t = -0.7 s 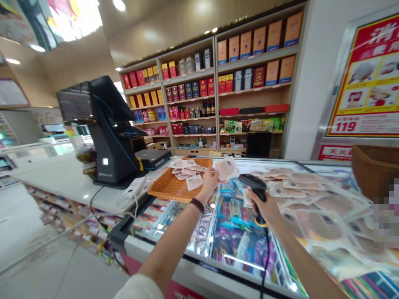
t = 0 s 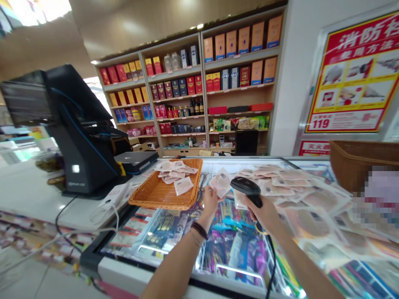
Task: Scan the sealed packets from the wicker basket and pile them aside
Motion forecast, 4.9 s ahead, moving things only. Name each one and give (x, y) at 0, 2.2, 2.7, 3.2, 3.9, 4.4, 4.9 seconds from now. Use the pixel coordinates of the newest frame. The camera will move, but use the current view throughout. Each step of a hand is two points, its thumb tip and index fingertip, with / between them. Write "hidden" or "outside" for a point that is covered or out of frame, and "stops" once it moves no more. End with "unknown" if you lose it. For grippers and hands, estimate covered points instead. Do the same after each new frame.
black handheld barcode scanner: (247, 189) (222, 183) (228, 184) (231, 184) (242, 187) (238, 188) (243, 186)
small white sealed packet: (183, 185) (183, 185) (182, 181) (181, 178) (215, 182) stops
left hand: (218, 187)/(214, 188) (182, 188)/(178, 181) unknown
right hand: (243, 196)/(250, 208) (217, 188)/(223, 198) (220, 189)/(227, 199) (223, 189)/(230, 199) (237, 193)/(243, 204) (234, 195)/(240, 207) (238, 193)/(245, 205)

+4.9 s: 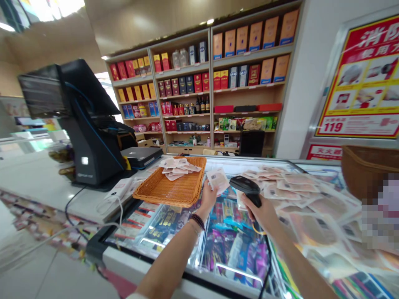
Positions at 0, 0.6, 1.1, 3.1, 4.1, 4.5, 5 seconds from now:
black handheld barcode scanner: (247, 187) (340, 204) (320, 198) (230, 186) (245, 185) (242, 188) (250, 186)
small white sealed packet: (218, 181) (264, 165) hidden hidden hidden hidden hidden
small white sealed packet: hidden hidden hidden (174, 173) (225, 183) (221, 181) (219, 179)
left hand: (219, 186)/(213, 179) (262, 166)/(261, 164) (262, 180)/(260, 178) (184, 172)/(180, 170) (227, 187)/(223, 180) (223, 187)/(220, 180) (221, 185)/(216, 178)
right hand: (241, 194)/(248, 207) (326, 207)/(334, 226) (309, 203)/(316, 220) (225, 192)/(230, 203) (240, 192)/(246, 203) (237, 195)/(244, 207) (245, 193)/(251, 204)

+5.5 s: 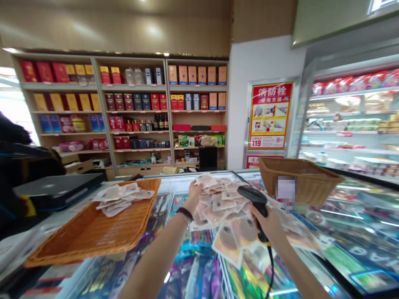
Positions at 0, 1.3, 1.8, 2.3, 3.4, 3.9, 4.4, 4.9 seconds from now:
black handheld barcode scanner: (254, 198) (174, 208) (175, 208) (177, 207) (193, 211) (193, 211) (201, 207) (260, 195)
small white sealed packet: hidden hidden hidden (114, 206) (175, 206) (174, 206) (173, 207) (211, 186)
left hand: (206, 182)/(201, 179) (123, 199)/(118, 195) unknown
right hand: (247, 204)/(253, 215) (167, 215)/(176, 224) (168, 216)/(176, 226) (170, 216)/(178, 226) (189, 220)/(195, 230) (188, 220)/(195, 230) (197, 215)/(203, 224) (255, 201)/(261, 212)

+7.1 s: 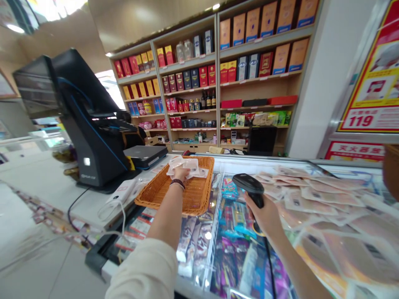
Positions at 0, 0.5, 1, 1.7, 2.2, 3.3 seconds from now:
black handheld barcode scanner: (250, 186) (248, 191) (248, 193) (275, 201) (270, 204) outside
small white sealed packet: hidden hidden hidden (230, 182) (228, 182) (320, 181)
right hand: (242, 192)/(249, 203) (242, 200)/(248, 209) (242, 201)/(249, 210) (268, 210)/(277, 224) (265, 213)/(274, 228) outside

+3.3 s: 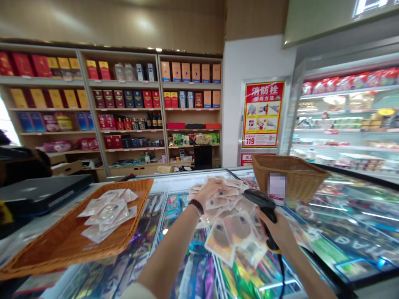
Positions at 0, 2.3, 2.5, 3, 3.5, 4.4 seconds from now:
black handheld barcode scanner: (261, 202) (191, 201) (194, 202) (188, 209) (200, 202) (253, 201)
right hand: (254, 207)/(261, 221) (184, 209)/(191, 220) (189, 210)/(195, 220) (186, 219)/(189, 220) (198, 210)/(202, 214) (248, 208)/(254, 219)

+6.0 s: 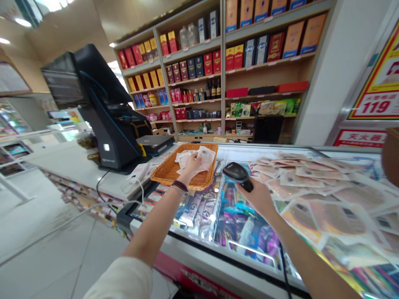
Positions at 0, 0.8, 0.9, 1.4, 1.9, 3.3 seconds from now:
black handheld barcode scanner: (238, 174) (251, 173) (250, 174) (249, 175) (293, 170) (251, 162)
small white sealed packet: (204, 158) (231, 170) (230, 170) (229, 170) (238, 164) hidden
left hand: (203, 157)/(204, 156) (225, 173)/(225, 171) (225, 173)/(225, 171) (226, 173)/(225, 170) (236, 165)/(233, 163) (199, 157)/(197, 153)
right hand: (237, 183)/(241, 186) (246, 180)/(253, 190) (245, 180)/(252, 190) (244, 182)/(251, 191) (286, 176)/(292, 188) (244, 167)/(250, 176)

